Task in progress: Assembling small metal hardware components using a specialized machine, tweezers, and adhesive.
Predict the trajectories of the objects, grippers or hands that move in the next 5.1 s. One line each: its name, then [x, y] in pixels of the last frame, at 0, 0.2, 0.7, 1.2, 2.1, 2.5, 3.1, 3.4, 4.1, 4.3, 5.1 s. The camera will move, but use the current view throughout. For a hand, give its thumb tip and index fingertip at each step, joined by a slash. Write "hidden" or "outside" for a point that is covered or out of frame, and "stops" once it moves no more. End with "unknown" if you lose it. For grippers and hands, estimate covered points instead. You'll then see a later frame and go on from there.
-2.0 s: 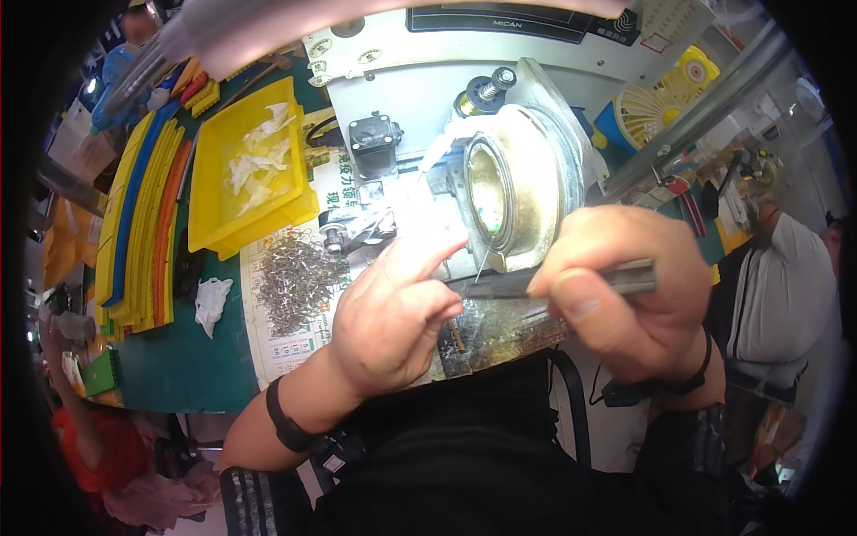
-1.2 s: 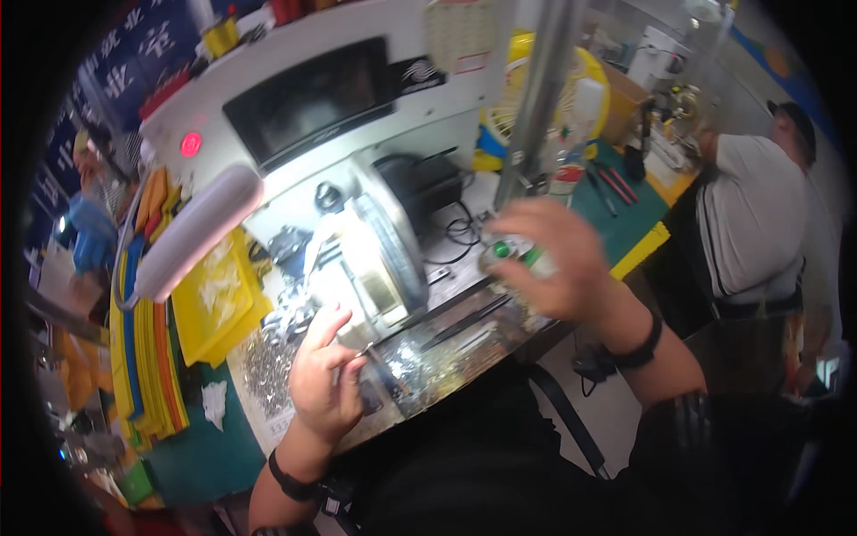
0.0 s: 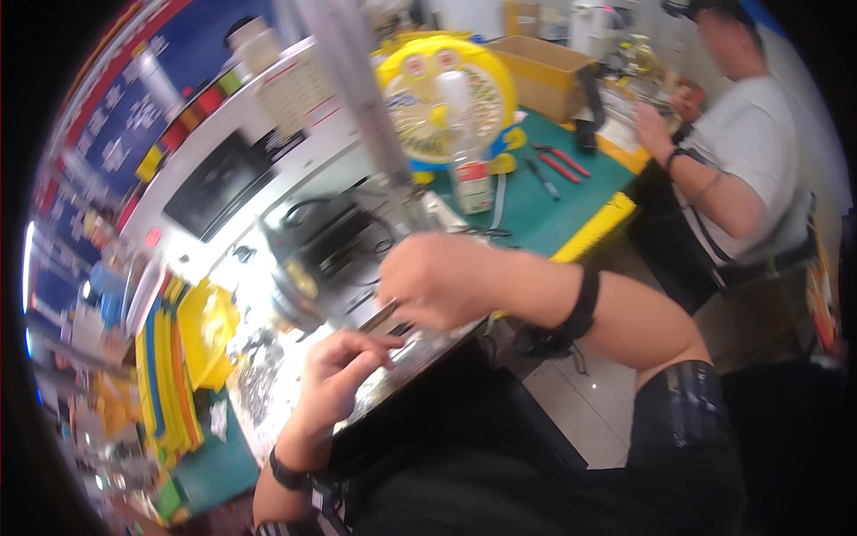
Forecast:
small metal hook with thin line: hidden hidden [311, 325] [308, 330] hidden hidden [311, 391] [338, 403] [375, 406] [516, 429] [594, 233]
left hand: [374, 355]/[377, 359] [329, 362]/[337, 365] [289, 336]/[312, 328] [313, 345]/[300, 339] [254, 363]/[250, 367] [242, 374]/[239, 379] [308, 390]/[297, 388] [335, 401]/[323, 396] [364, 397]/[354, 401] [428, 442]/[376, 357] [521, 311]/[531, 262]
right hand: [403, 309]/[397, 299] [424, 231]/[397, 218] [356, 355]/[348, 346] [320, 329]/[327, 323] outside unknown

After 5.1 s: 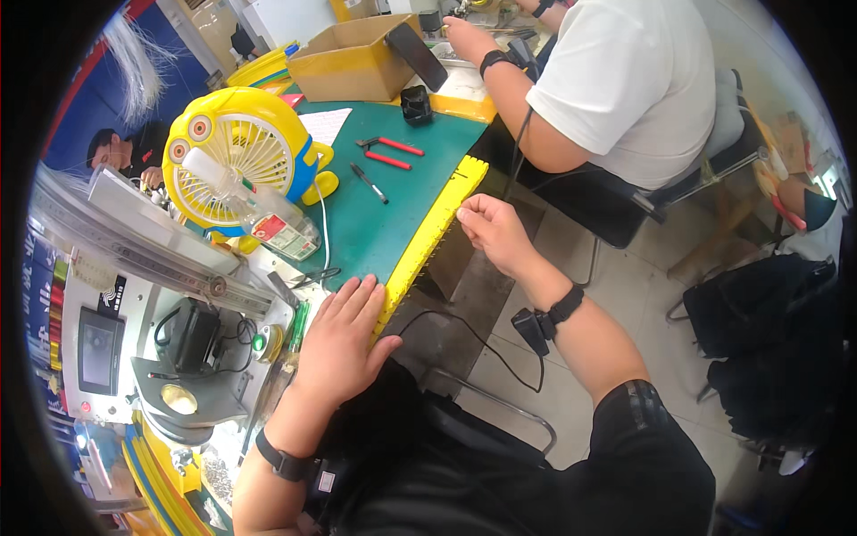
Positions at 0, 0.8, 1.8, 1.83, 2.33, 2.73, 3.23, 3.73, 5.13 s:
left hand: [391, 342]/[379, 287] [348, 420]/[324, 369] [249, 528]/[241, 520] [250, 528]/[242, 520] outside/[245, 534] [247, 532]/[239, 526] [230, 505]/[235, 496] [191, 475]/[183, 468] [220, 451]/[223, 454]
right hand: [459, 212]/[459, 219] [501, 249]/[503, 241] [285, 517]/[259, 504] [279, 514]/[253, 500] [299, 514]/[280, 509] [288, 511]/[275, 512] [223, 502]/[220, 498] [192, 439]/[200, 439] [192, 428]/[198, 429]

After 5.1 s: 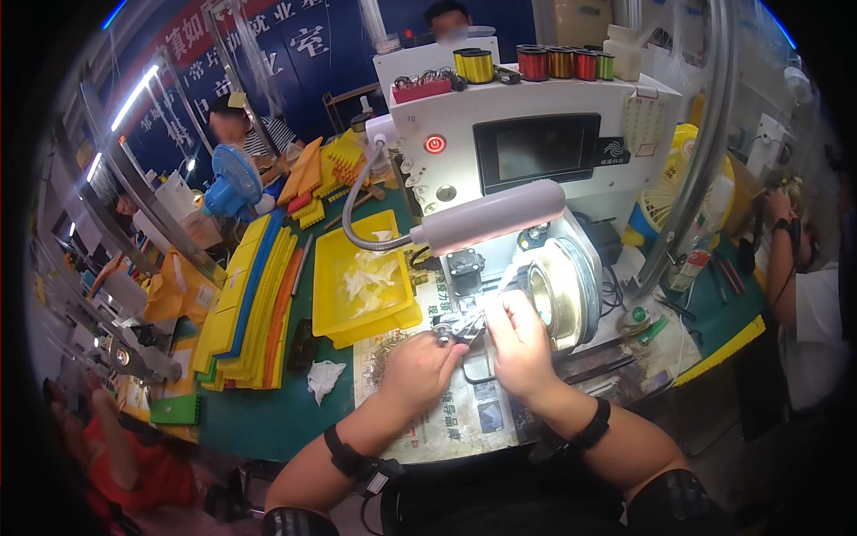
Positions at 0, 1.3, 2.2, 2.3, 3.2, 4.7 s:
left hand: [461, 351]/[448, 354] [468, 345]/[482, 333] [454, 346]/[443, 349] [453, 345]/[442, 348] [443, 382]/[434, 354] [472, 423]/[472, 424]
right hand: [491, 310]/[491, 316] [488, 305]/[483, 313] [485, 308]/[484, 313] [485, 308]/[484, 312] [689, 242]/[693, 240] [622, 323]/[617, 325]

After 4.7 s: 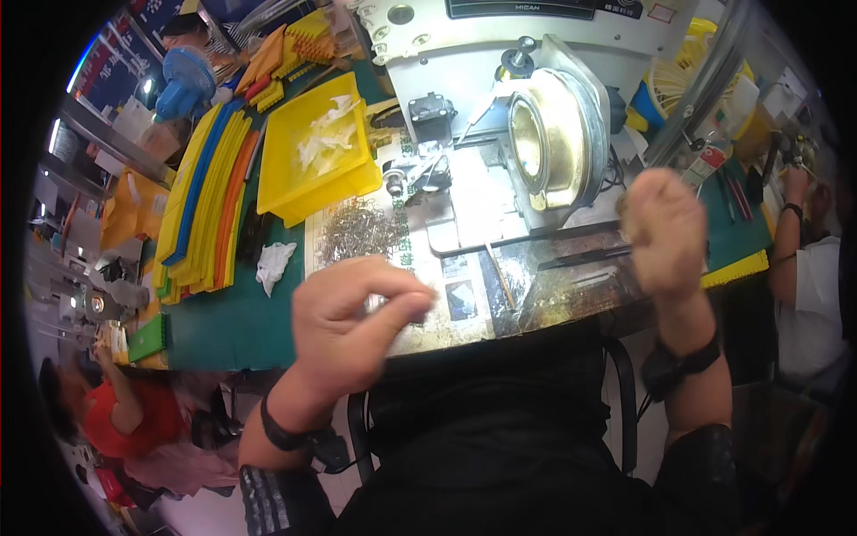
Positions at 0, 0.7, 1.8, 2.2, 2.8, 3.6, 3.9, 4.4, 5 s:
left hand: [434, 302]/[433, 304] [519, 180]/[516, 166] [363, 197]/[370, 202] [360, 198]/[364, 204] [359, 200]/[359, 204] [359, 204]/[362, 207] [388, 213]/[387, 226] [424, 210]/[412, 209] [428, 223]/[406, 208]
right hand: [632, 194]/[625, 196] [549, 142]/[543, 145] [654, 166]/[658, 173] [687, 152]/[691, 160] [689, 141]/[693, 151] [665, 383]/[666, 380] [683, 330]/[687, 312] [449, 165]/[446, 168] [460, 184]/[451, 174]

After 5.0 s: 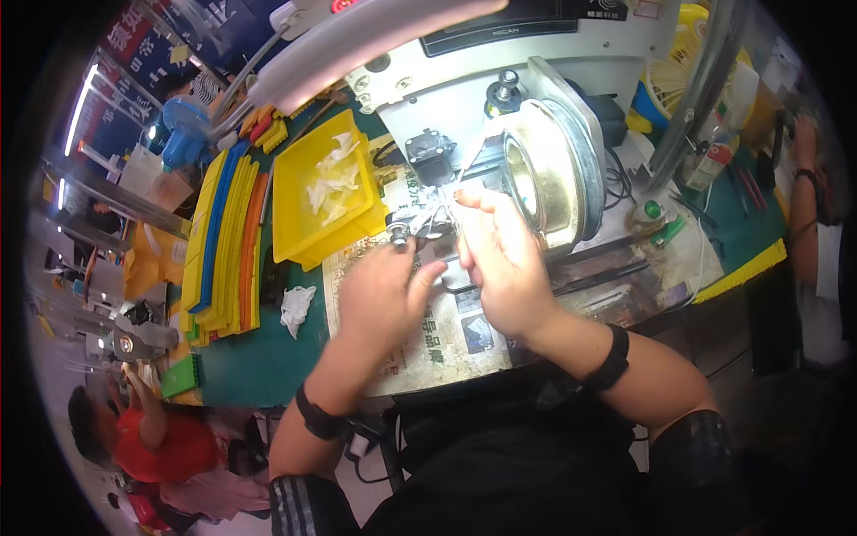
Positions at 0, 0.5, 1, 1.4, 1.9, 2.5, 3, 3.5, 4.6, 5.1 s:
left hand: [437, 262]/[415, 247] [395, 188]/[404, 176] [426, 251]/[431, 248] [442, 276]/[459, 274] [491, 442]/[516, 418] [444, 196]/[452, 197] [456, 292]/[472, 277] [468, 285]/[474, 275] [446, 310]/[456, 303] [438, 307]/[449, 307]
right hand: [462, 225]/[453, 214] [467, 213]/[461, 223] [469, 230]/[455, 236] [466, 244]/[450, 236] [502, 373]/[490, 361] [447, 194]/[452, 204] [533, 308]/[519, 287] [514, 300]/[496, 280] [615, 267]/[633, 205] [616, 246]/[640, 191]

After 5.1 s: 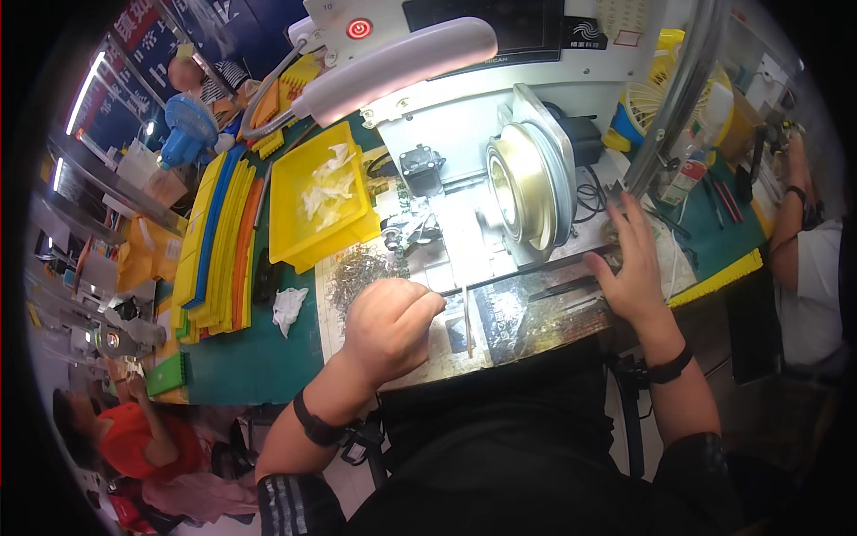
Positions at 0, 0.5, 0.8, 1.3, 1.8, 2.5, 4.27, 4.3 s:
left hand: [425, 306]/[436, 306] [330, 237]/[337, 232] [387, 292]/[385, 269] [335, 354]/[328, 341] [336, 352]/[333, 345] [403, 385]/[397, 378] [386, 404]/[384, 393] [383, 406]/[380, 395]
right hand: [592, 256]/[615, 205] [589, 255]/[608, 215] [590, 255]/[607, 218] [596, 262]/[610, 230] [603, 267]/[612, 246] [606, 268]/[610, 254] stops

